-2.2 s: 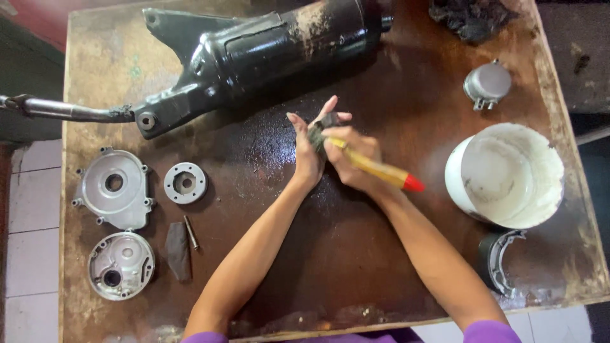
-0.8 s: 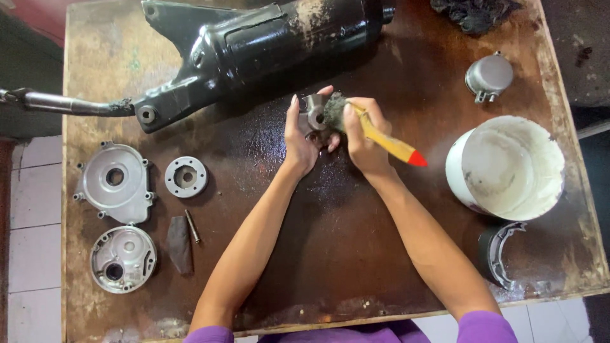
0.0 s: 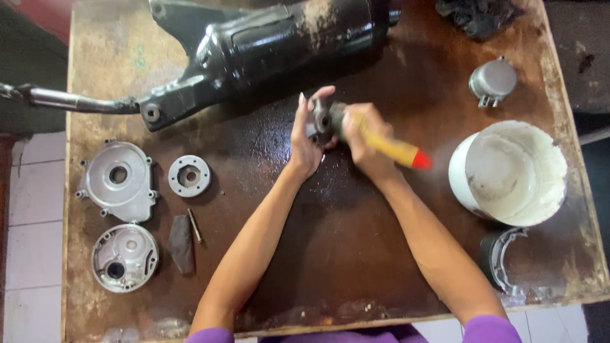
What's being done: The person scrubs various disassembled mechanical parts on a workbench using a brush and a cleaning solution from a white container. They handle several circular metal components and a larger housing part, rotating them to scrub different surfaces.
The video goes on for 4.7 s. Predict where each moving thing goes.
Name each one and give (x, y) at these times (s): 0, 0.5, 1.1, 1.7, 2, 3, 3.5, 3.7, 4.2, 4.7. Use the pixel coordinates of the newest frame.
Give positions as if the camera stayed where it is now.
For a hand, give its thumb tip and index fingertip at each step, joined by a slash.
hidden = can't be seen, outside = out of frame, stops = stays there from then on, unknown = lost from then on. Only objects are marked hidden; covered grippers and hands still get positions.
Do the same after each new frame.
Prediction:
yellow paintbrush with red tip: (377, 141) (381, 143) (386, 148) (366, 141) (378, 141) (382, 138) (378, 145) (380, 153) (373, 153) (372, 148)
small notched metal plate: (321, 122) (318, 119) (318, 127) (325, 130) (329, 127) (331, 131) (325, 129) (316, 127) (316, 128) (321, 132)
left hand: (295, 100)/(329, 91) (296, 100)/(331, 96) (301, 95)/(315, 90) (308, 105)/(344, 101) (302, 103)/(346, 115) (309, 108)/(347, 104) (300, 111)/(337, 107) (288, 105)/(327, 101) (289, 106)/(327, 102) (300, 113)/(336, 113)
right hand: (356, 112)/(352, 113) (358, 115)/(353, 114) (348, 127)/(342, 122) (341, 122)/(342, 108) (359, 110)/(355, 107) (360, 114)/(357, 114) (352, 128)/(348, 128) (337, 152)/(335, 154) (333, 147)/(326, 146) (334, 140)/(332, 136)

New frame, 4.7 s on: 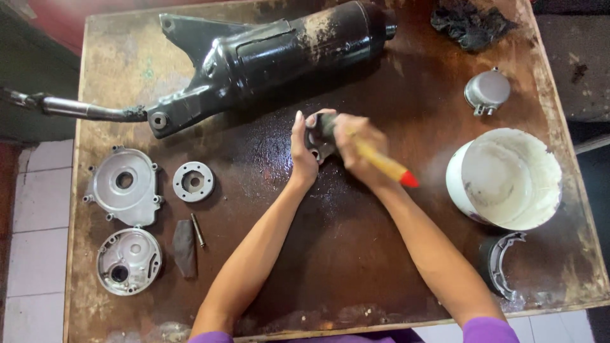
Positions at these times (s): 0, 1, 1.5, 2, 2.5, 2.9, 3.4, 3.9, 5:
yellow paintbrush with red tip: (368, 152) (367, 149) (374, 144) (371, 152) (373, 151) (366, 163) (362, 167) (354, 168) (359, 164)
small notched metal plate: (319, 137) (324, 140) (327, 136) (323, 135) (318, 133) (317, 135) (313, 132) (308, 126) (320, 137)
left hand: (299, 118)/(334, 119) (297, 115)/(334, 136) (297, 114)/(338, 129) (302, 112)/(334, 112) (295, 113)/(326, 110) (292, 112)/(324, 109) (286, 113)/(318, 105) (280, 112)/(315, 104) (295, 112)/(330, 109)
right hand: (331, 144)/(330, 140) (326, 141)/(328, 133) (341, 127)/(337, 122) (339, 135)/(339, 134) (338, 139)/(337, 138) (339, 137)/(337, 140) (335, 140)/(332, 139) (333, 140)/(331, 136) (334, 138)/(333, 135)

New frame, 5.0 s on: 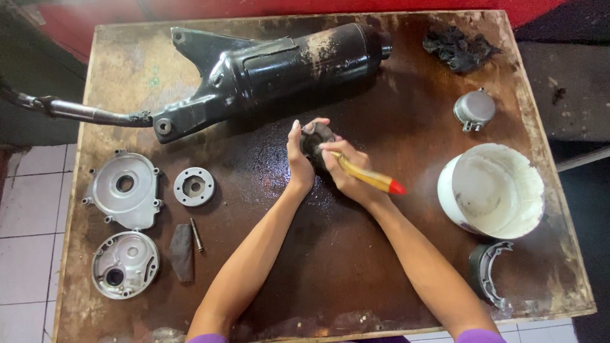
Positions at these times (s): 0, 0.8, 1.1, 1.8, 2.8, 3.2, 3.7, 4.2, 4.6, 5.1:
yellow paintbrush with red tip: (355, 171) (350, 178) (355, 175) (351, 177) (368, 158) (362, 172) (361, 170) (368, 166) stops
small notched metal plate: (317, 145) (324, 142) (325, 144) (326, 142) (328, 143) (321, 148) (317, 142) (321, 136) (322, 127) (318, 135)
left hand: (295, 120)/(327, 119) (303, 121)/(334, 122) (306, 122)/(335, 123) (306, 121)/(337, 125) (300, 122)/(337, 124) (293, 125)/(338, 125) (286, 121)/(325, 112) (291, 125)/(324, 105) (330, 130)/(324, 108) (291, 114)/(320, 111)
right hand: (332, 145)/(331, 142) (328, 151)/(327, 141) (322, 155)/(322, 144) (332, 146)/(342, 137) (339, 142)/(340, 140) (328, 159)/(331, 156) (329, 157)/(331, 155) (333, 153)/(337, 150) (345, 139)/(348, 137) (344, 139)/(346, 138)

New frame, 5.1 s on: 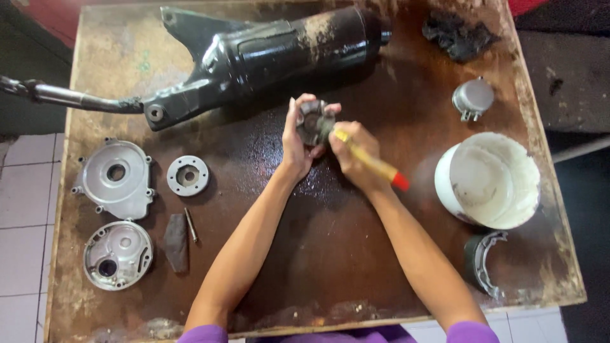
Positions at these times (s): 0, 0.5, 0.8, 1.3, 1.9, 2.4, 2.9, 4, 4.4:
yellow paintbrush with red tip: (362, 155) (358, 152) (356, 163) (353, 165) (353, 157) (351, 156) (341, 158) (408, 87) (436, 77)
small notched metal plate: (314, 123) (317, 125) (318, 132) (312, 127) (308, 123) (308, 124) (316, 124) (387, 108) hidden
left hand: (286, 101)/(316, 98) (300, 108)/(329, 101) (300, 109)/(318, 104) (293, 105)/(320, 102) (287, 103)/(311, 101) (287, 104)/(311, 101) (297, 105)/(320, 104) (378, 83)/(374, 96) (428, 76)/(417, 71)
right hand: (341, 127)/(342, 125) (336, 124)/(340, 121) (329, 138)/(329, 135) (324, 141)/(322, 140) (320, 140)/(323, 137) (321, 140)/(324, 137) (315, 141)/(318, 130) (415, 96)/(409, 90) (443, 91)/(440, 82)

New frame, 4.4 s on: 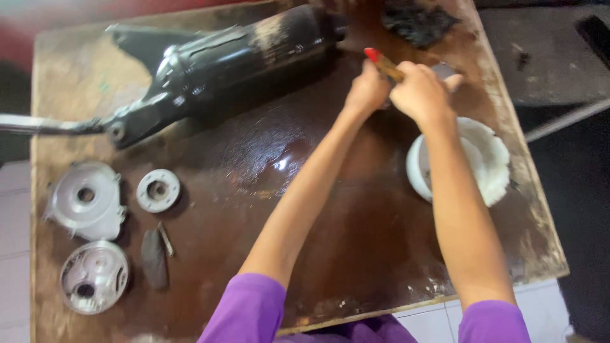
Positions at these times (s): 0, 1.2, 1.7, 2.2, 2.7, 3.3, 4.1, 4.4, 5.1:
yellow paintbrush with red tip: (393, 72) (99, 200) (108, 196) (106, 193) (102, 201) (351, 155) (475, 158) (379, 154) (345, 149)
ribbed silver gearbox cover: (86, 200) (78, 196) (81, 195) (67, 196) (5, 197) (266, 133) (283, 132) (289, 135) (283, 133)
left hand: (388, 71)/(377, 66) (113, 213)/(84, 205) (103, 192)/(88, 179) (63, 196)/(35, 167) outside (220, 138)/(248, 137) (263, 133)/(269, 141) (259, 132)/(268, 150) (250, 134)/(261, 150)
right hand: (401, 86)/(398, 77) (65, 206)/(78, 194) (71, 197)/(80, 190) (65, 196)/(78, 189) (54, 207)/(57, 201) (350, 128)/(328, 127) (446, 154)/(448, 156) (341, 140)/(344, 140) (325, 125)/(323, 129)

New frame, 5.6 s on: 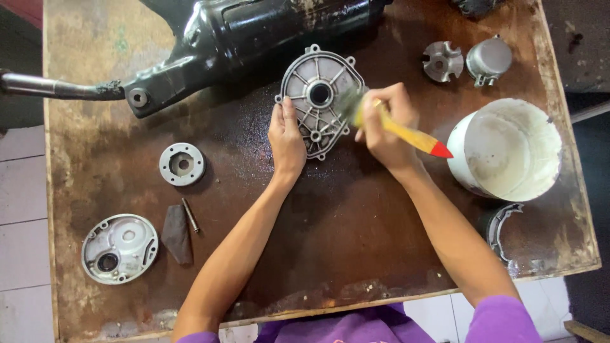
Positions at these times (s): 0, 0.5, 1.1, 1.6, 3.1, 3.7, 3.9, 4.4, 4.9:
yellow paintbrush with red tip: (393, 126) (382, 133) (369, 117) (359, 133) (372, 123) (362, 111) (352, 116) (350, 141) (353, 110)
ribbed silver gearbox cover: (319, 101) (317, 97) (316, 95) (325, 100) (324, 105) (326, 107) stops
left hand: (288, 99)/(297, 117) (284, 97)/(294, 115) (283, 99)/(293, 104) (292, 102)/(302, 112) (289, 99)/(298, 114) (291, 102)/(305, 114) stops
right hand: (368, 99)/(369, 102) (352, 110)/(351, 116) (344, 93)/(343, 91) (328, 114)/(327, 109) (337, 105)/(337, 116) (333, 85)/(333, 79) (320, 105)/(318, 100) (317, 132)/(316, 124) (325, 91)/(324, 84)

